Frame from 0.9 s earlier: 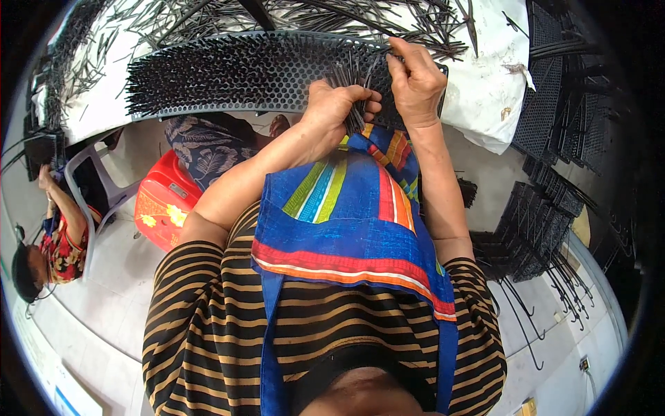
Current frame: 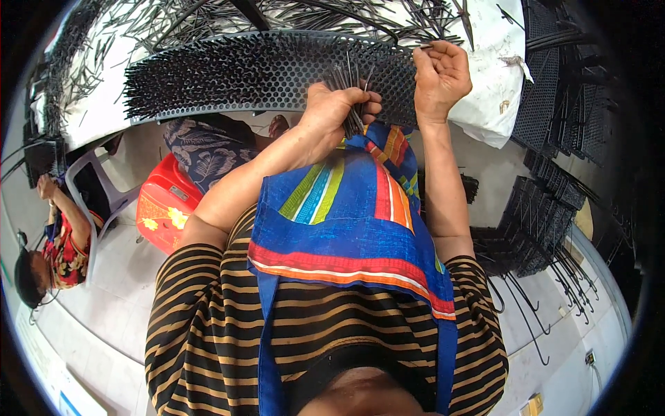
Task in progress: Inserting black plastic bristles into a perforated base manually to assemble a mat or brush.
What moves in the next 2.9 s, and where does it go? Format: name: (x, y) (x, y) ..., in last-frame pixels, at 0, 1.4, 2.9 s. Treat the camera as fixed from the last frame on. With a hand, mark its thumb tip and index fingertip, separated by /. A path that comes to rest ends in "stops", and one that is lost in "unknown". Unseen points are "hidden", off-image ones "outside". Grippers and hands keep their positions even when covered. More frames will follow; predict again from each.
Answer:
bundle of black plastic bristles: (350, 96) (333, 90) (340, 91)
single black plastic bristle: (418, 47) (383, 40) (378, 53)
left hand: (365, 91)/(368, 88) (347, 86)/(349, 84) (355, 86)/(359, 87)
right hand: (417, 49)/(429, 45) (388, 42)/(395, 37) (378, 51)/(381, 45)

